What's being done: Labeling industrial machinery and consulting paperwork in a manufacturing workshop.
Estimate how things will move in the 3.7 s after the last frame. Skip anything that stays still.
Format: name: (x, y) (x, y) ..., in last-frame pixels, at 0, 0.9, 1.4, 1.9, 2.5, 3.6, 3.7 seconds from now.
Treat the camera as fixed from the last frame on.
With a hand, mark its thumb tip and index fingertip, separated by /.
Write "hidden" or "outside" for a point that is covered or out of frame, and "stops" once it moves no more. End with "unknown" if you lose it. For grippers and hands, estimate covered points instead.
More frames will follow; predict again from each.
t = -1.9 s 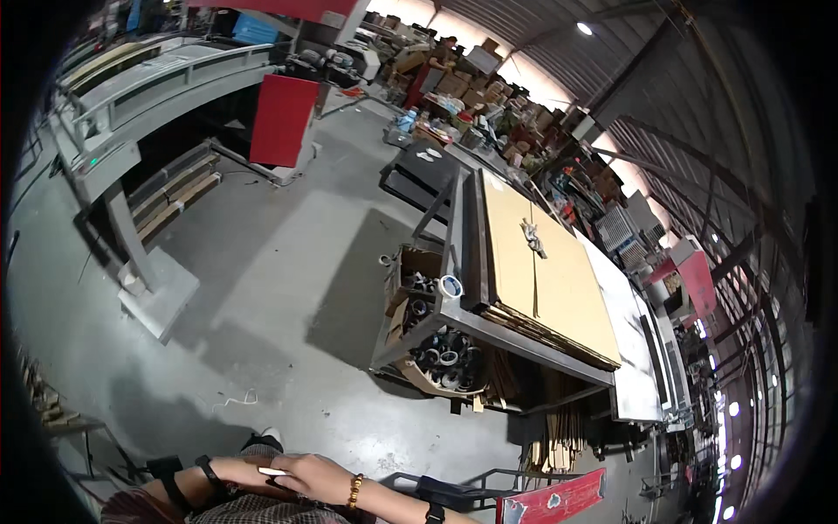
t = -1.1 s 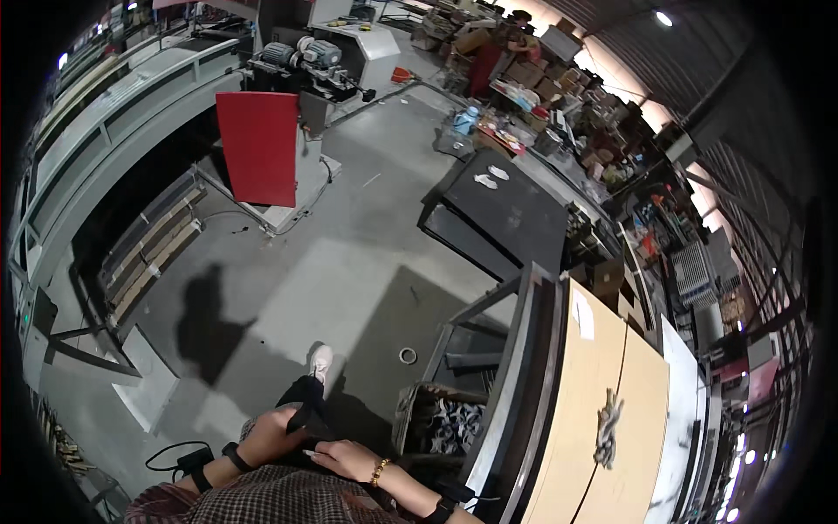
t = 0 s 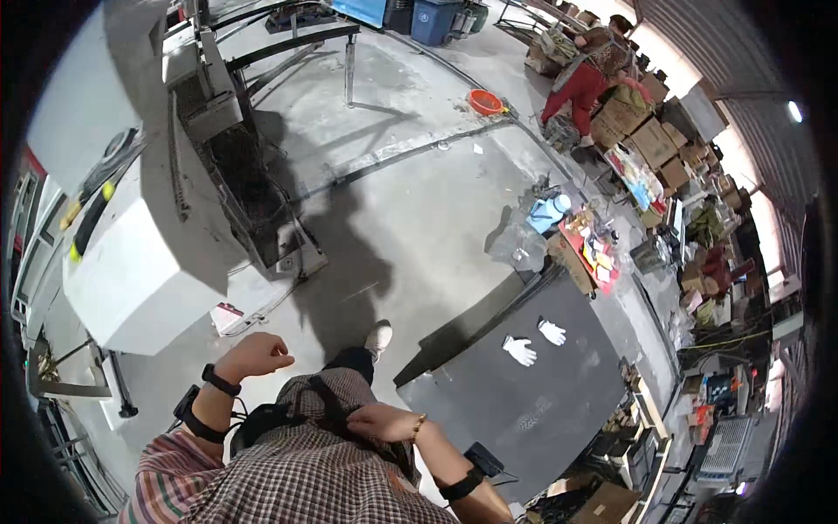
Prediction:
left hand: (294, 359)/(285, 355) (520, 130)/(513, 133) (550, 89)/(548, 93) (596, 103)/(594, 106) (636, 146)/(635, 148) (678, 234)/(676, 235) (692, 244)/(690, 245)
right hand: (351, 427)/(351, 422) (550, 218)/(546, 220) (567, 188)/(563, 190) (585, 166)/(582, 168) (613, 174)/(613, 183) (694, 264)/(692, 264) (698, 268)/(696, 270)

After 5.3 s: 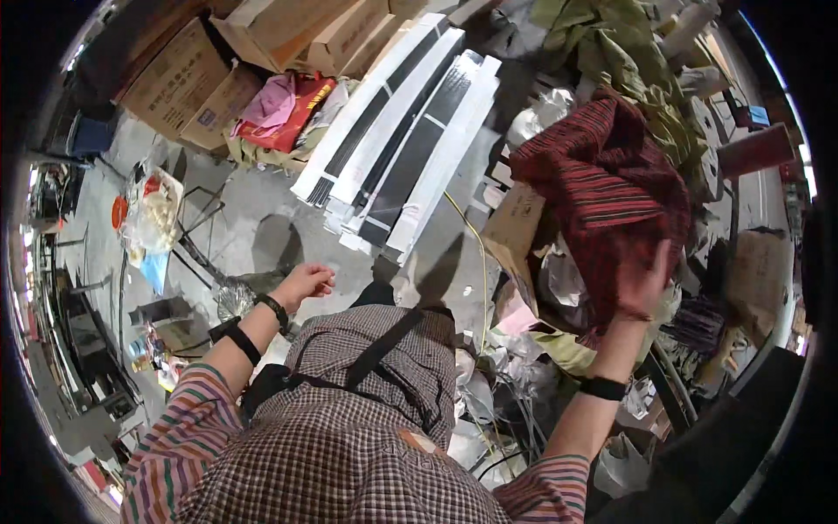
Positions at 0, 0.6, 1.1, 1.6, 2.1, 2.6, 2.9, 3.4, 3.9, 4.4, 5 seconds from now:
red plaid cloth: (610, 196) (647, 186) (647, 186) (647, 186) (647, 186) (647, 186) (647, 186) hidden hidden hidden hidden
tan bag with straps: hidden (572, 181) (583, 188) (599, 174) (582, 194) hidden hidden hidden hidden hidden hidden
cardboard box with flaps: (526, 249) (551, 258) (585, 245) (585, 245) (574, 216) (522, 240) (494, 249) hidden hidden hidden hidden
white plastic bag: (563, 279) (563, 279) (593, 296) (604, 278) (597, 292) (596, 276) hidden hidden hidden hidden hidden
crumpled black plastic bag: hidden (619, 206) (619, 206) (619, 206) (592, 268) hidden hidden hidden hidden hidden hidden
left hand: (334, 273)/(337, 276) (578, 226)/(564, 187) (558, 179)/(563, 210) (587, 176)/(585, 178) (546, 182)/(535, 168) (357, 360)/(351, 361) (340, 382)/(340, 379) (281, 362)/(288, 362) (179, 336)/(181, 340) (141, 320)/(142, 319) (113, 310)/(101, 317)
right hand: (657, 261)/(655, 239) (548, 264)/(558, 242) (620, 273)/(637, 263) (615, 240)/(622, 226) (589, 275)/(590, 251) (529, 276)/(539, 254) (378, 321)/(374, 317) (248, 276)/(250, 288) (172, 243)/(184, 252) (176, 279)/(178, 283) (171, 286)/(173, 282)

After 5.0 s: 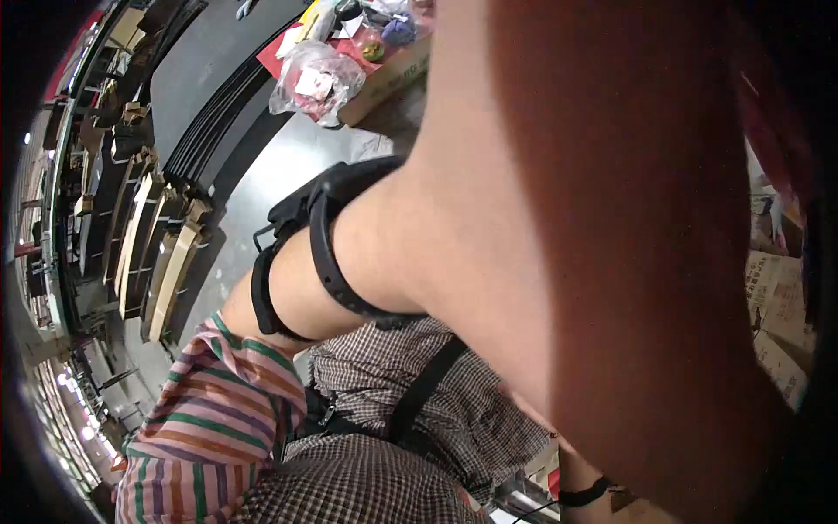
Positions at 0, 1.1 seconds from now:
left hand: (618, 461)/(795, 357) (501, 422)/(496, 416)
right hand: (505, 389)/(512, 380) (492, 442)/(493, 430)

